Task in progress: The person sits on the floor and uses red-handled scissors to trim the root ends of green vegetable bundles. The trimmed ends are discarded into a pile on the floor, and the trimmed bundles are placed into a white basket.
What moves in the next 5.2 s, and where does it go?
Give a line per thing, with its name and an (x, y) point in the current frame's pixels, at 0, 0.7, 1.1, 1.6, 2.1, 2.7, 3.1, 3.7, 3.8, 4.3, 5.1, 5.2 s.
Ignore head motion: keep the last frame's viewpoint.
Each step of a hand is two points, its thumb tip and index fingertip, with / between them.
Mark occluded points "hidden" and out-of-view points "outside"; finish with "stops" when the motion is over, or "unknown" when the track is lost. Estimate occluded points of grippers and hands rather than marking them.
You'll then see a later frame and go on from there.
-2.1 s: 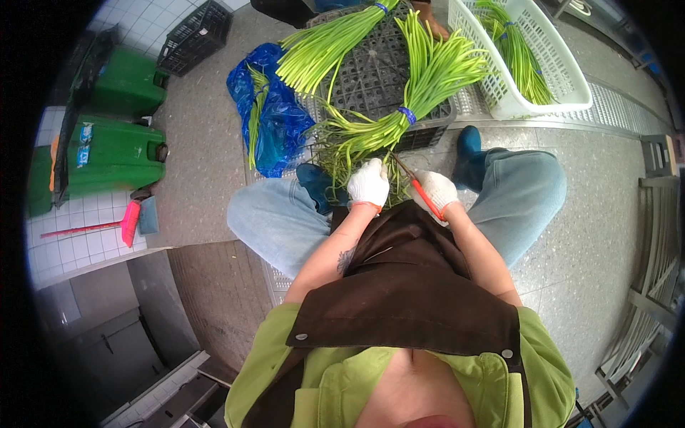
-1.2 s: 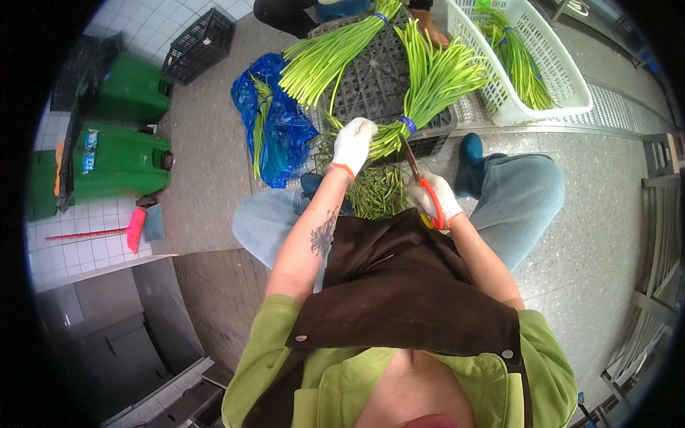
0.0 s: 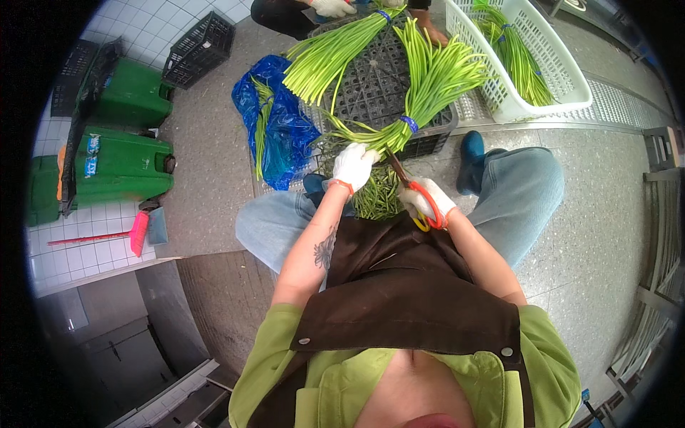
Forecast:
red-handled scissors: (411, 186) (419, 182) (418, 187) (415, 190) (416, 193) (412, 194) (416, 195) (395, 194) (396, 192) (407, 193) stops
left hand: (375, 153)/(369, 152) (370, 175)/(361, 167) (375, 162)/(371, 160) (374, 161)/(375, 163) (370, 164)/(364, 156) (365, 166)/(363, 167) (376, 199)/(361, 186) (358, 179)/(354, 178) (351, 176)/(347, 174) (368, 171)/(361, 167) (367, 175)/(363, 174) (369, 176)/(365, 175)
right hand: (401, 196)/(404, 199) (410, 188)/(414, 187) (411, 195)/(412, 195) (406, 198)/(407, 201) (408, 200)/(410, 206) (405, 202)/(404, 204) (410, 199)/(413, 198) (393, 200)/(394, 195) (393, 200)/(396, 196) (403, 203)/(403, 201) stops

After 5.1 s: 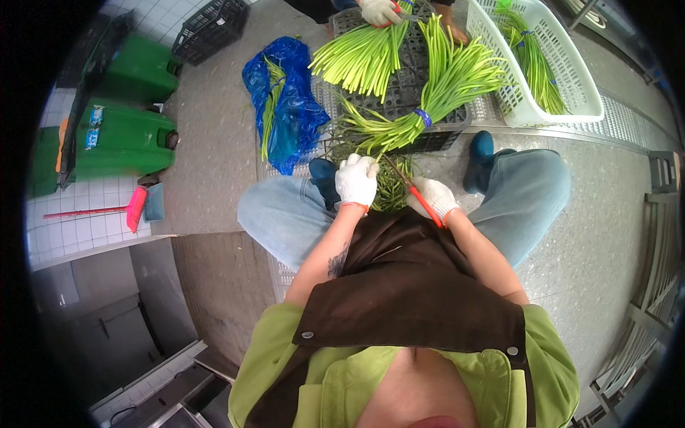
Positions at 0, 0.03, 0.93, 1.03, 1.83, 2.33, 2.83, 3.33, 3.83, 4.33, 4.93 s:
red-handled scissors: (412, 189) (412, 189) (424, 160) (423, 157) (414, 190) (393, 182) (430, 167) (458, 157) (467, 85) (427, 151) (425, 159)
banded bundle of green garlic scapes: (437, 102) (437, 102) (437, 102) (437, 102) (437, 102) (437, 102) (437, 102) (443, 100) (430, 69) (414, 93) (415, 94)
left hand: (375, 165)/(371, 164) (377, 167)/(373, 165) (379, 159)/(375, 161) (374, 167)/(373, 172) (332, 178)/(338, 174) (365, 178)/(366, 183) (372, 116)/(365, 112) (422, 137)/(410, 124) (423, 82)/(431, 65) (394, 167)/(399, 147) (378, 127)/(368, 128)
right hand: (409, 195)/(413, 193) (409, 194)/(413, 193) (417, 160)/(420, 160) (417, 156)/(420, 158) (406, 196)/(411, 197) (392, 187)/(396, 186) (417, 174)/(418, 168) (452, 135)/(441, 146) (478, 52)/(447, 49) (411, 148)/(421, 148) (415, 163)/(422, 156)

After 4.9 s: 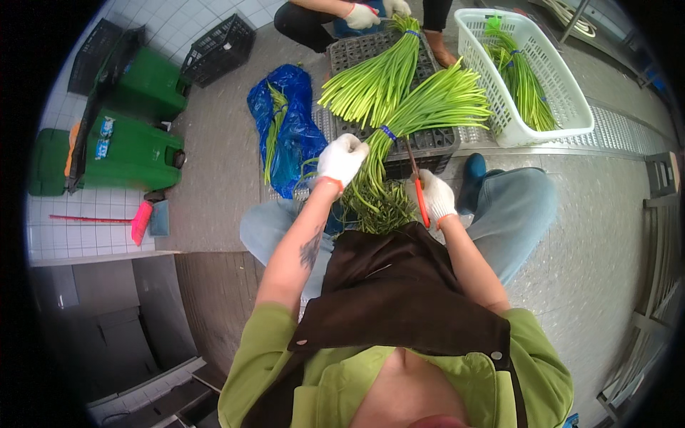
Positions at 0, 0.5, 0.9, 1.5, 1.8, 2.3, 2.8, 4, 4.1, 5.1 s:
red-handled scissors: (417, 182) (406, 168) (407, 169) (402, 171) (401, 154) (392, 124) (402, 121) (391, 188) (388, 187) (419, 168)
left hand: (372, 152)/(363, 153) (369, 144)/(369, 151) (367, 140)/(367, 144) (377, 157)/(371, 161) (364, 146)/(362, 148) (357, 143)/(361, 153) (353, 167)/(342, 171) (360, 153)/(354, 153) (357, 155)/(350, 153) (382, 175)/(377, 172)
right hand: (408, 185)/(415, 179) (392, 170)/(397, 169) (394, 171)/(401, 171) (394, 174)/(398, 173) (399, 152)/(403, 146) (404, 124)/(397, 118) (409, 126)/(405, 114) (383, 182)/(381, 199) (382, 181)/(380, 198) (403, 172)/(411, 174)

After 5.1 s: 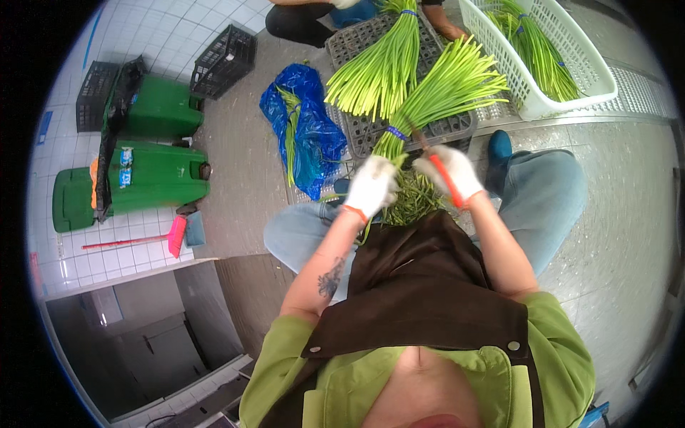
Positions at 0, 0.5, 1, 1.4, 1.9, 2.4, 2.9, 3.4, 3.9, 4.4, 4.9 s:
red-handled scissors: (432, 158) (414, 192) (408, 202) (404, 210) (399, 207) (389, 209) (413, 221) (407, 230) (422, 217) (425, 208) (425, 208)
left hand: (395, 170)/(390, 167) (360, 196)/(352, 186) (343, 188)/(343, 187) (359, 196)/(362, 196) (313, 188)/(288, 170) (361, 209)/(356, 209) (376, 219)/(374, 219) (364, 221)/(356, 218) (382, 194)/(379, 194) (383, 195)/(386, 203) (387, 202)/(388, 209)
right hand: (415, 165)/(425, 165) (404, 199)/(412, 205) (393, 211)/(406, 214) (391, 220)/(409, 227) (385, 216)/(403, 224) (376, 221)/(392, 226) (404, 233)/(418, 226) (400, 240)/(411, 232) (411, 228)/(425, 218) (416, 220)/(429, 212) (415, 218)/(426, 210)

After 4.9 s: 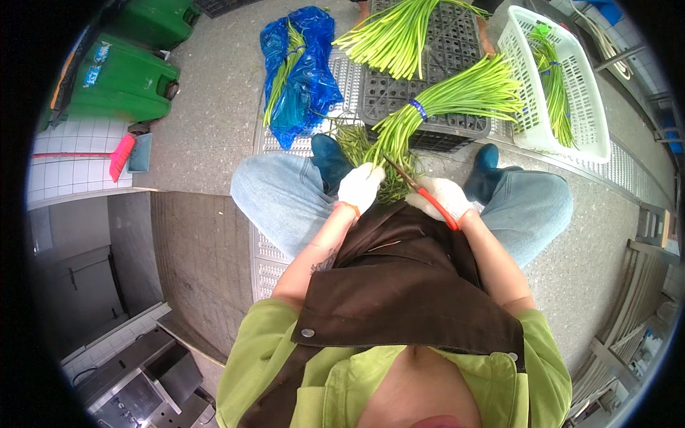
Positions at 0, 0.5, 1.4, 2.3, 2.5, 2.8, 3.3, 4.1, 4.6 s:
red-handled scissors: (421, 190) (424, 195) (401, 198) (460, 164) (447, 153) (427, 142) (420, 138) (429, 154) (425, 155)
banded bundle of green garlic scapes: (437, 98) (437, 98) (437, 98) (442, 95) (445, 78) (451, 78) stops
left hand: (381, 172)/(377, 179) (369, 205)/(356, 187) (365, 186)/(371, 188) (388, 123)/(376, 99) (382, 90)/(370, 68) (390, 112)/(393, 103) (389, 105)/(381, 104) (398, 163)/(380, 152) (401, 142)/(398, 142)
right hand: (409, 197)/(419, 193) (414, 202)/(424, 195) (393, 211)/(402, 200) (449, 169)/(458, 163) (437, 159)/(447, 155) (419, 147)/(426, 141) (411, 142)/(418, 137) (431, 156)/(432, 152) (426, 157)/(430, 157)

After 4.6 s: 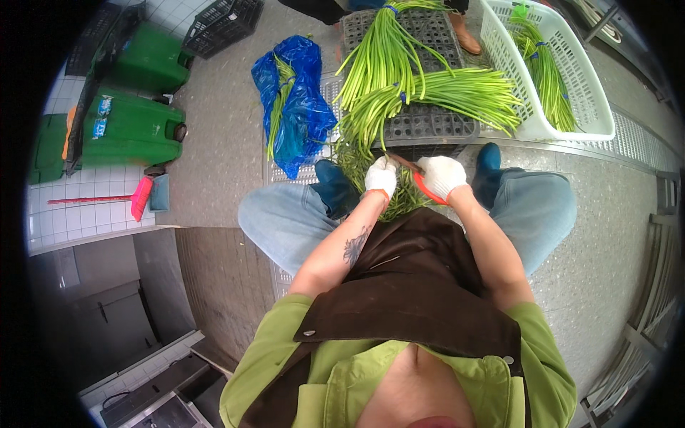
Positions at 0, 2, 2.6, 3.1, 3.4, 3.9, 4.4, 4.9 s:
red-handled scissors: (416, 170) (406, 153) (402, 149) (410, 170) (405, 166) (404, 171) (390, 154) (402, 165)
left hand: (393, 160)/(392, 160) (371, 126)/(361, 123) (368, 126)/(366, 127) (381, 164)/(366, 159) (376, 154)/(369, 154) (380, 164)/(369, 150) (357, 145)/(348, 138) (364, 151)/(357, 152)
right hand: (417, 172)/(422, 171) (395, 163)/(402, 164) (389, 155)/(398, 163) (403, 178)/(413, 169) (403, 171)/(407, 167) (393, 177)/(405, 174) (376, 160)/(387, 171) (391, 172)/(404, 171)

